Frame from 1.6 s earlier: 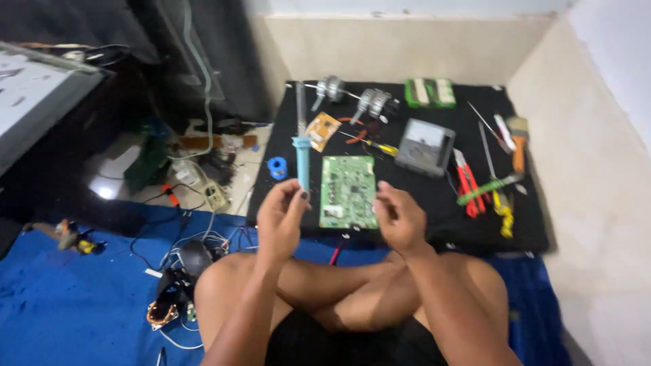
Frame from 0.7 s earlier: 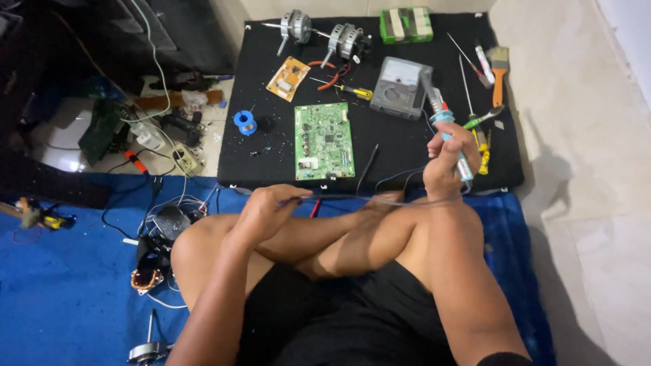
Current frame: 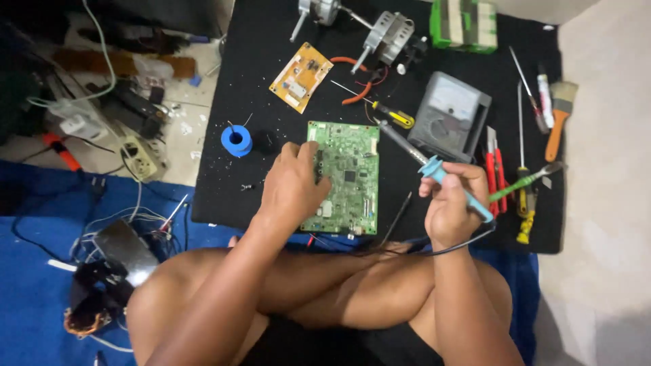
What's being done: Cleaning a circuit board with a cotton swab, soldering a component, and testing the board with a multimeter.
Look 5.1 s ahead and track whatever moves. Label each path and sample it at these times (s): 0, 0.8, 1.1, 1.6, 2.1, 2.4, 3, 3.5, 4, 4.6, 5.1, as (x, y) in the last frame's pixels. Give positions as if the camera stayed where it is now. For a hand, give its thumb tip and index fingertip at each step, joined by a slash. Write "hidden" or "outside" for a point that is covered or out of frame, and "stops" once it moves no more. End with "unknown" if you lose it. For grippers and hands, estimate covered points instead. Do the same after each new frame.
light blue soldering iron: (432, 168) (405, 167) (411, 166) (395, 162) (393, 154) (397, 152) (400, 148) (395, 155) (369, 153) (364, 153) (360, 152)
green circuit board: (343, 177) (304, 178) (301, 177) (295, 156) (295, 156) (301, 156) (308, 146) (297, 143) (289, 116) (280, 117) (278, 117)
left hand: (324, 180)/(312, 145) (304, 169)/(314, 165) (315, 158)/(319, 155) (333, 220)/(315, 162) (324, 193)/(303, 169) (297, 177)/(276, 158) (314, 159)/(305, 148) (285, 158)/(279, 140) (273, 136)/(272, 114) (268, 138)/(264, 118) (268, 138)/(263, 118)
right hand: (452, 173)/(448, 165) (453, 179)/(452, 178) (455, 174)/(453, 171) (438, 167)/(433, 166) (436, 159)/(430, 160) (440, 156)/(435, 159) (443, 148)/(431, 147) (443, 158)/(434, 153) (424, 164)/(420, 162) (415, 167)/(415, 162) (412, 165)/(411, 160)

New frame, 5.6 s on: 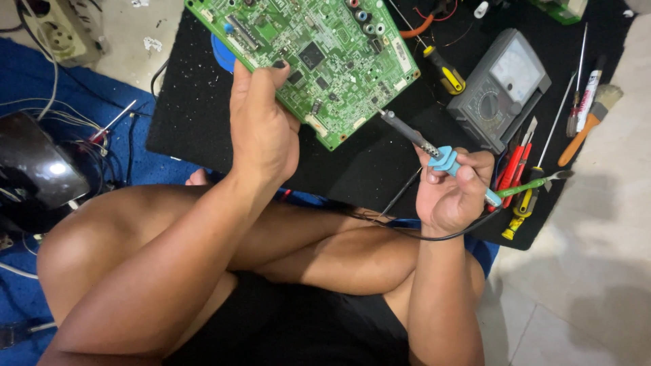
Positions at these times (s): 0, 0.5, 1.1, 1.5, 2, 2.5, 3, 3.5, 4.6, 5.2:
light blue soldering iron: (442, 160) (441, 159) (455, 162) (468, 154) outside (526, 227) (495, 200) (459, 190) (441, 176) (450, 203)
green circuit board: (310, 47) (309, 45) (307, 45) outside hidden (309, 59) (365, 118) (359, 105) stops
left hand: (282, 78)/(281, 43) (281, 78)/(280, 41) (279, 77)/(278, 40) outside outside (268, 66)/(265, 25) (312, 98)/(301, 63) (251, 99)/(255, 86) (324, 91)/(324, 86) (349, 185)/(353, 175)
right hand: (463, 171)/(466, 166) (462, 169)/(464, 164) (477, 172)/(477, 171) (496, 170)/(484, 163) outside (558, 259)/(544, 239) (521, 219)/(512, 206) (487, 206)/(473, 189) (469, 191)/(456, 174) (427, 233)/(439, 220)

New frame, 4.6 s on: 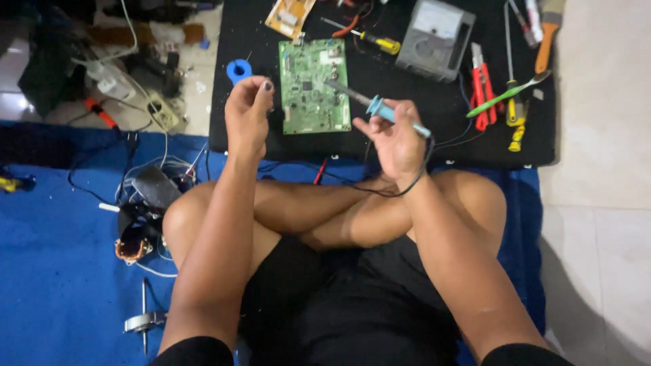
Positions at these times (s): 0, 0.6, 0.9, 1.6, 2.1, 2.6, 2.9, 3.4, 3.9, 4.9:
light blue soldering iron: (376, 107) (357, 106) (348, 110) (342, 112) (339, 114) (357, 116) (363, 125) (358, 120) (359, 118) (408, 157)
small black capacitor: hidden hidden (322, 141) (324, 142) (322, 143) (336, 146) (344, 156) (336, 152) (336, 153) hidden
left hand: (269, 86)/(267, 83) (309, 135)/(312, 130) (317, 141)/(313, 135) (319, 147)/(316, 141) (318, 148)/(315, 142) (327, 152)/(328, 145) (327, 161)/(331, 155) (326, 158)/(328, 149) (325, 159)/(327, 153) (295, 142)/(299, 134)
right hand: (402, 106)/(389, 101) (352, 132)/(358, 121) (329, 140)/(343, 127) (327, 138)/(338, 131) (326, 138)/(336, 134) (349, 150)/(362, 130) (358, 159)/(371, 138) (348, 158)/(362, 136) (349, 158)/(360, 136) (422, 165)/(423, 153)

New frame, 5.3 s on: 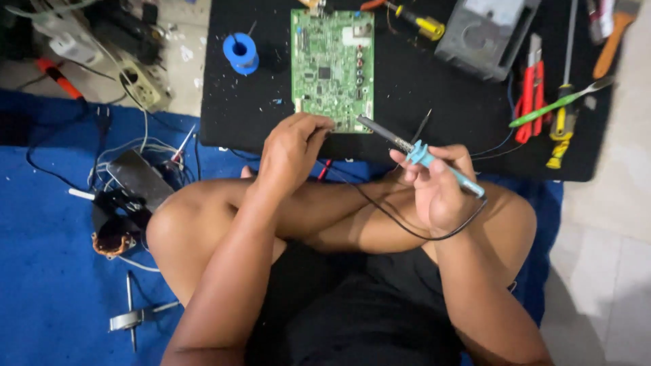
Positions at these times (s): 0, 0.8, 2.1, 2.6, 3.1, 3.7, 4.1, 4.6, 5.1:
light blue soldering iron: (418, 154) (419, 154) (427, 149) (411, 165) (397, 171) (393, 176) stops
small black capacitor: hidden (358, 147) (372, 167) hidden hidden hidden hidden hidden hidden
left hand: (327, 134)/(332, 127) (349, 151)/(353, 143) (365, 168)/(371, 163) (320, 133)/(325, 128) (319, 140)/(324, 130) (323, 134)/(326, 132) stops
right hand: (436, 162)/(432, 150) (415, 177)/(419, 171) (409, 174)/(426, 166) (422, 176)/(425, 166) (415, 181)/(412, 171) (408, 181)/(405, 176) stops

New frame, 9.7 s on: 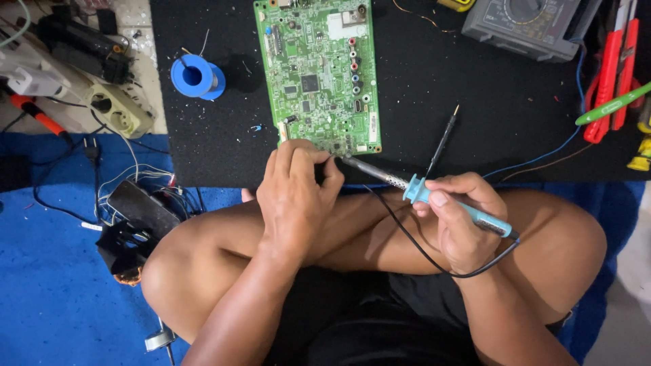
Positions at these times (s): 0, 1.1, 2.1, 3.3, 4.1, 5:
light blue soldering iron: (415, 190) (471, 176) (459, 189) (416, 189) (413, 189) (429, 186)
blue solder wire spool: (196, 77) (191, 27) (321, 226) (329, 208) (330, 207) (307, 206)
left hand: (328, 157)/(321, 162) (213, 41)/(161, 4) (332, 224)/(314, 189) (337, 201)/(315, 188) (337, 200)/(315, 190) (320, 204)/(296, 187)
right hand: (437, 198)/(431, 193) (504, 184)/(495, 174) (428, 218)/(450, 208) (438, 198)/(434, 184) (435, 197)/(429, 186) (456, 192)/(449, 178)

